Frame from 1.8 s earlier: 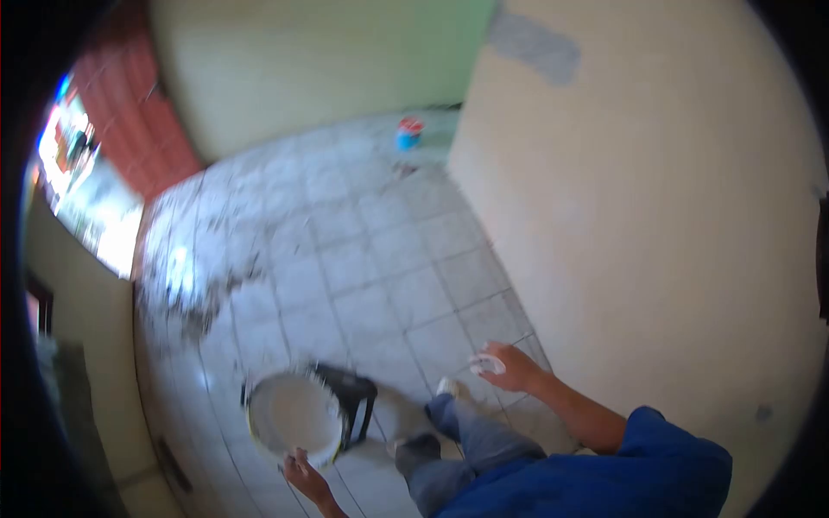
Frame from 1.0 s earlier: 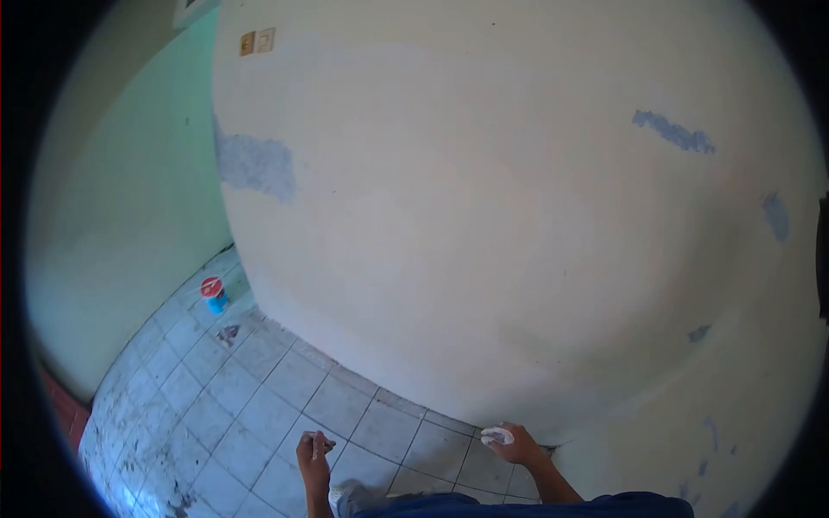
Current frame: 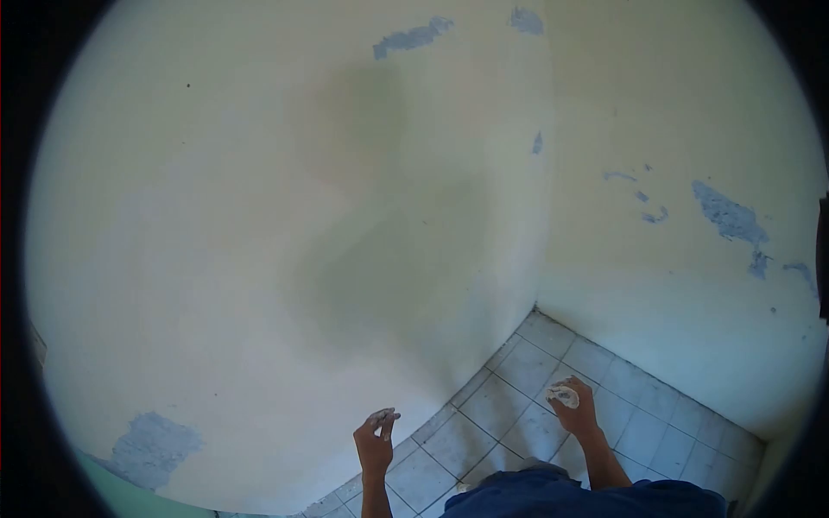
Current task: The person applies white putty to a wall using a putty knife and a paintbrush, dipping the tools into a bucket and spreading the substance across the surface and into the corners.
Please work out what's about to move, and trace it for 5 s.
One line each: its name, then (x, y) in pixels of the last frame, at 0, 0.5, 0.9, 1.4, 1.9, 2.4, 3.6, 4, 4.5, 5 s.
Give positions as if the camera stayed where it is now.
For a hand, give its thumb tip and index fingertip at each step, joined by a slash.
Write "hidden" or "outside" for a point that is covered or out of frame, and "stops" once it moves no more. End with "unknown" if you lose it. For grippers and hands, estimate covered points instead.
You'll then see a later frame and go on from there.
left hand: (389, 416)/(388, 415) (411, 476)/(416, 479) outside outside outside outside unknown
right hand: (545, 399)/(548, 392) (569, 415)/(569, 408) (556, 444)/(555, 436) (524, 505)/(525, 499) outside outside outside unknown

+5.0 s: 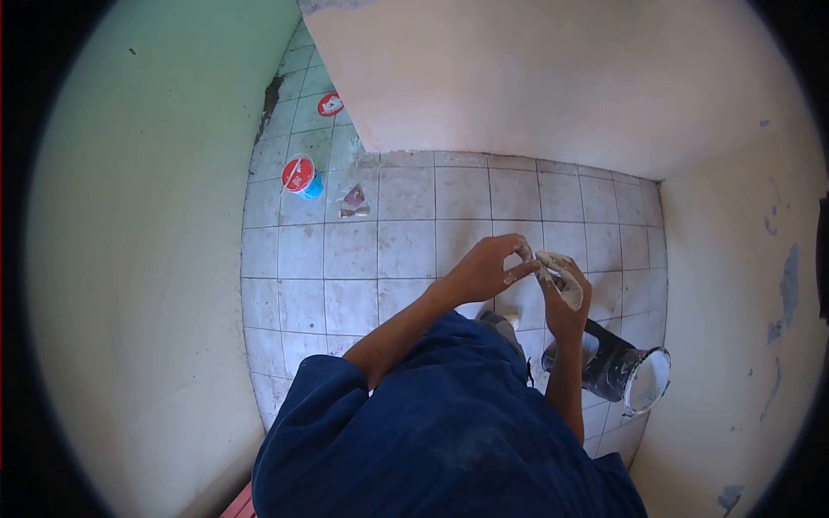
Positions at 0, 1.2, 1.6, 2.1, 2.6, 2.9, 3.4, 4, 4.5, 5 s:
left hand: (534, 265)/(528, 261) (612, 327)/(619, 315) (632, 386)/(646, 384) (629, 404)/(640, 397) (629, 399)/(633, 391) (631, 392)/(646, 389) (651, 398)/(647, 388) (645, 404)/(648, 395) (654, 399)/(653, 389) (644, 398)/(647, 389)
right hand: (543, 275)/(544, 256) (616, 349)/(627, 330) (648, 386)/(638, 370) (636, 405)/(634, 394) (635, 401)/(631, 394) (647, 399)/(645, 391) (652, 403)/(651, 397) (649, 407)/(648, 400) (661, 405)/(656, 393) (653, 407)/(645, 398)

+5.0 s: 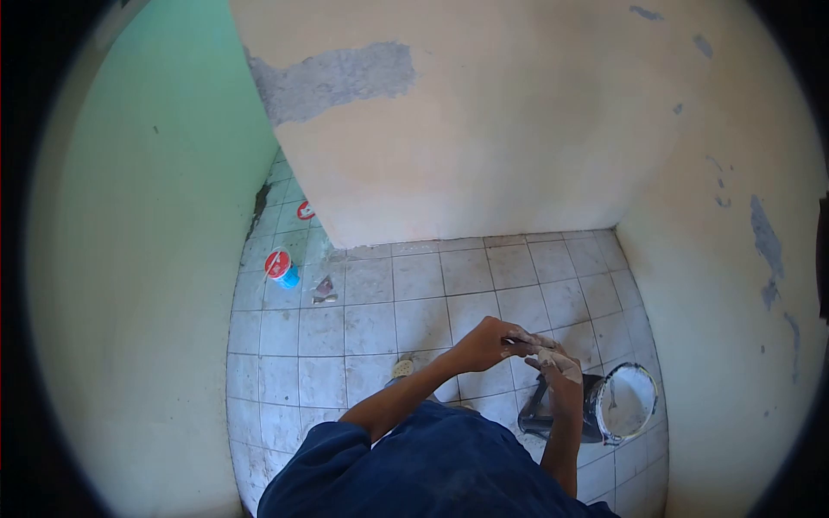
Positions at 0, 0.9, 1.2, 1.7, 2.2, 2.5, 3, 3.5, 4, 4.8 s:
left hand: (526, 350)/(531, 342) (578, 374)/(580, 369) (593, 387)/(593, 378) (591, 387)/(594, 381) (585, 384)/(588, 378) (581, 388)/(583, 380) (566, 389)/(577, 383) (582, 387)/(584, 380) (566, 370)/(564, 363) (574, 388)/(573, 382)
right hand: (541, 357)/(529, 351) (593, 389)/(592, 376) (598, 398)/(598, 385) (596, 399)/(593, 388) (590, 395)/(587, 384) (587, 394)/(584, 383) (578, 395)/(575, 387) (584, 398)/(586, 384) (570, 384)/(571, 369) (595, 399)/(594, 388)

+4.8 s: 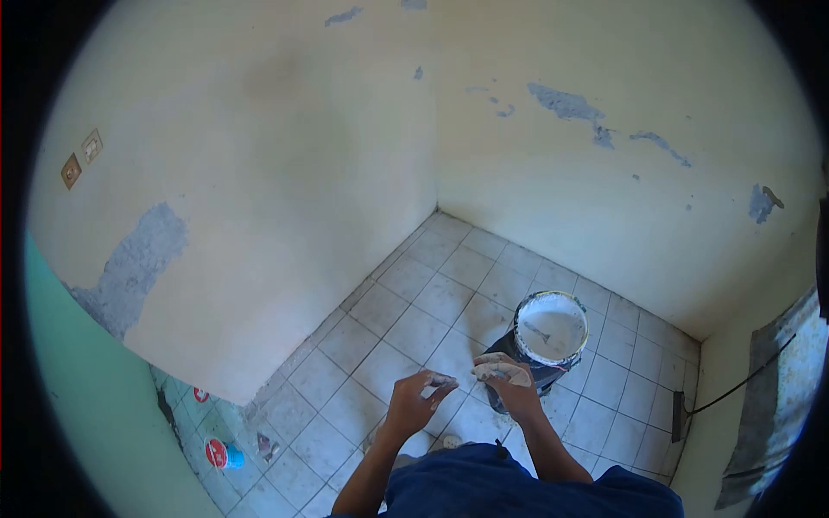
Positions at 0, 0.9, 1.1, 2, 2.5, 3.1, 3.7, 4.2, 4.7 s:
left hand: (453, 387)/(447, 384) (451, 405)/(455, 394) (454, 398)/(454, 389) (430, 399)/(429, 387) (420, 401)/(417, 388) (439, 389)/(441, 374) (519, 380)/(514, 377) (514, 348)/(510, 347) (449, 303)/(447, 306)
right hand: (483, 377)/(474, 370) (461, 399)/(456, 397) (463, 396)/(455, 392) (437, 405)/(424, 400) (439, 398)/(430, 393) (485, 384)/(478, 369) (541, 383)/(537, 368) (559, 377)/(570, 357) (530, 356)/(540, 347)

